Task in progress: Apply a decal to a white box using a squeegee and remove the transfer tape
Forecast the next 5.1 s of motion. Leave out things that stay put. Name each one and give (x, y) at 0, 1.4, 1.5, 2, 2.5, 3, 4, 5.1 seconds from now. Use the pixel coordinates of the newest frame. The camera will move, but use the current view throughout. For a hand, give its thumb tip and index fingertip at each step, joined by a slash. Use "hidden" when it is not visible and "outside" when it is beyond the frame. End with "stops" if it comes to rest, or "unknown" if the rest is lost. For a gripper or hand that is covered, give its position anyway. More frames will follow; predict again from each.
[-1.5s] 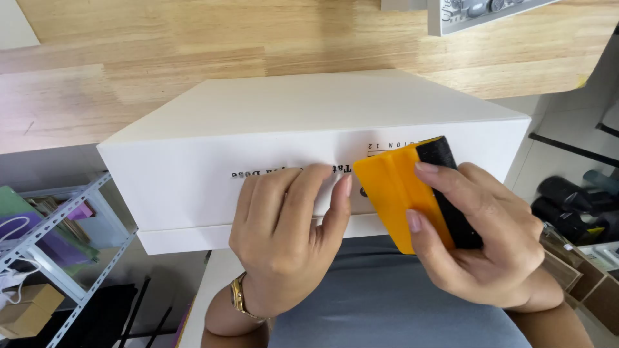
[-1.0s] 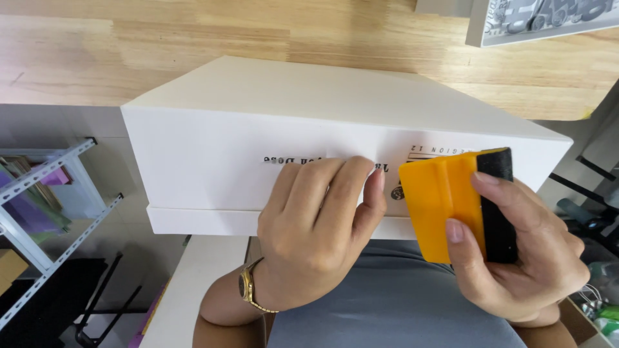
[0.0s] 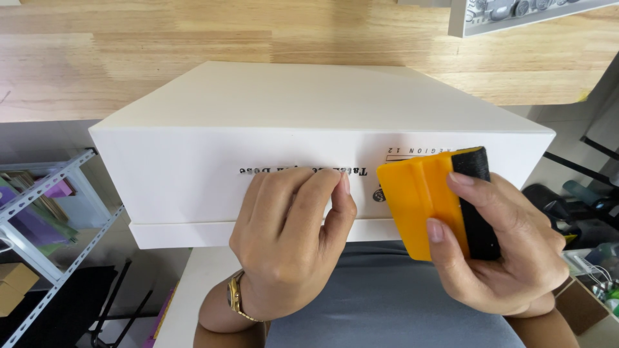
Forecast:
yellow squeegee with black felt edge: (438, 203) (411, 205) (411, 205) (412, 203) (411, 204) (411, 204) (412, 204) (425, 209)
right hand: (437, 216)/(459, 178) (411, 212)/(426, 176) (412, 211)/(426, 175) (411, 209)/(427, 174) (411, 210)/(427, 175) (412, 210)/(424, 175) (412, 210)/(424, 176) (423, 223)/(447, 185)

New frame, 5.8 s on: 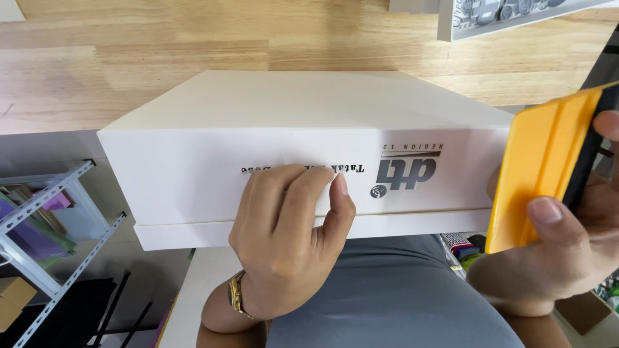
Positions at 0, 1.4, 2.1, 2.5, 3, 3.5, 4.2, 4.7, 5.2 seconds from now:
yellow squeegee with black felt edge: (546, 169) (411, 200) (536, 177) (530, 182) (510, 183) stops
left hand: (329, 174)/(328, 175) (323, 175)/(328, 180) (328, 176)/(331, 183) (342, 184)/(328, 188) (329, 177)/(329, 197) (322, 176)/(325, 197) (367, 205)/(324, 190) (332, 179)/(328, 187) (323, 176)/(327, 189)
right hand: (542, 201)/(551, 187) (399, 222)/(403, 188) (536, 216)/(559, 165) (536, 223)/(551, 170) (517, 231)/(535, 170) (512, 231)/(534, 172) (513, 232)/(537, 171) (512, 234)/(536, 173) (508, 233)/(531, 178)

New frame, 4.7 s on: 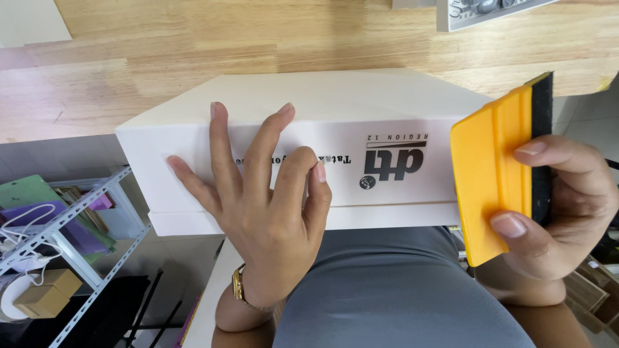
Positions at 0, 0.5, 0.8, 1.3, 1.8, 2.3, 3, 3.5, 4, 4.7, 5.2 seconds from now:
left hand: (309, 161)/(312, 172) (303, 159)/(311, 174) (306, 160)/(311, 172) (303, 158)/(310, 173) (299, 159)/(309, 175) (299, 160)/(306, 173) (295, 162)/(304, 175) (291, 163)/(303, 176) (292, 162)/(302, 180) (303, 166)/(306, 169) (339, 162)/(308, 177)
right hand: (505, 220)/(532, 158) (498, 218)/(526, 163) (493, 216)/(523, 162) (494, 217)/(523, 163) (494, 217)/(522, 162) (493, 216)/(521, 162) (496, 218)/(524, 164) (495, 218)/(523, 164) (494, 216)/(522, 164) (492, 218)/(520, 164) (491, 218)/(517, 162)

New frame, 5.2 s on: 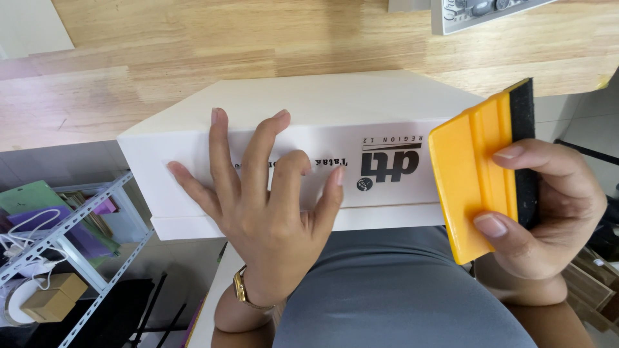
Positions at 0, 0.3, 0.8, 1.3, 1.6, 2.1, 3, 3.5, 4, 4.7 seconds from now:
yellow squeegee with black felt edge: (485, 170) (483, 169) (484, 170) (483, 170) (484, 171) (485, 170) (382, 195) (382, 194) (379, 194) (401, 189)
left hand: (334, 166)/(304, 181) (315, 160)/(310, 173) (307, 164)/(308, 176) (305, 163)/(308, 177) (304, 165)/(307, 177) (296, 163)/(304, 177) (289, 165)/(297, 178) (278, 159)/(293, 179) (276, 157)/(293, 180) (277, 164)/(292, 180)
right hand: (486, 217)/(511, 162) (483, 216)/(510, 162) (486, 217)/(510, 164) (484, 218)/(509, 163) (485, 217)/(509, 163) (485, 217)/(510, 164) (376, 214)/(375, 185) (376, 213)/(377, 183) (371, 212)/(372, 185) (395, 210)/(404, 180)

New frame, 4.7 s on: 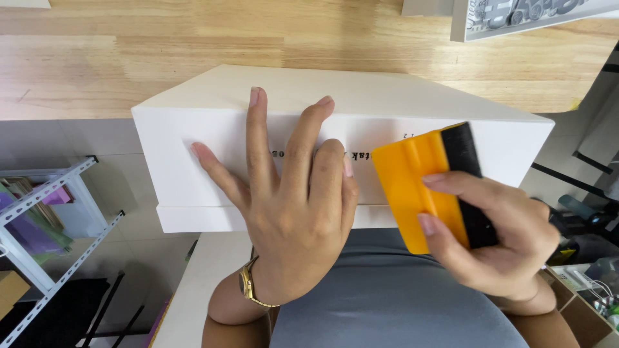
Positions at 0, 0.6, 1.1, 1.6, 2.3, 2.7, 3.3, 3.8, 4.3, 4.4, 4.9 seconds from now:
yellow squeegee with black felt edge: (434, 189) (449, 184) (459, 177) (471, 172) (469, 173) stops
left hand: (319, 154)/(331, 172) (334, 161)/(331, 171) (326, 158)/(331, 174) (327, 157)/(331, 173) (327, 157)/(332, 173) (324, 158)/(332, 172) (321, 158)/(332, 175) stops
right hand: (427, 209)/(438, 180) (442, 209)/(457, 176) (453, 204)/(469, 168) (468, 202)/(486, 164) (464, 203)/(483, 165) (464, 204)/(482, 165) stops

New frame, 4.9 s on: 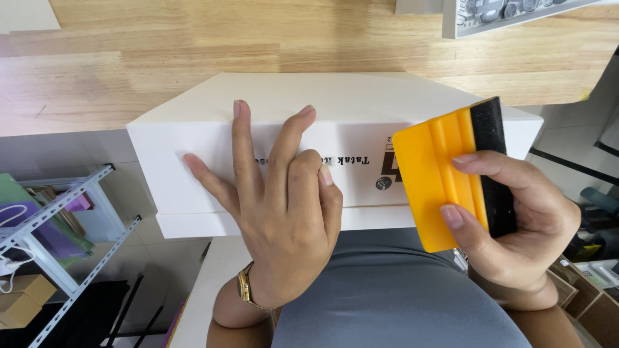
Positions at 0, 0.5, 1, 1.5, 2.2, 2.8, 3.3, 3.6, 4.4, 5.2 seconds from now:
left hand: (301, 166)/(316, 183) (302, 166)/(315, 179) (299, 167)/(315, 179) (298, 169)/(314, 178) (294, 170)/(314, 181) (292, 175)/(314, 180) (313, 175)/(317, 175) (343, 185)/(320, 175) (322, 164)/(320, 171) (316, 166)/(315, 169)

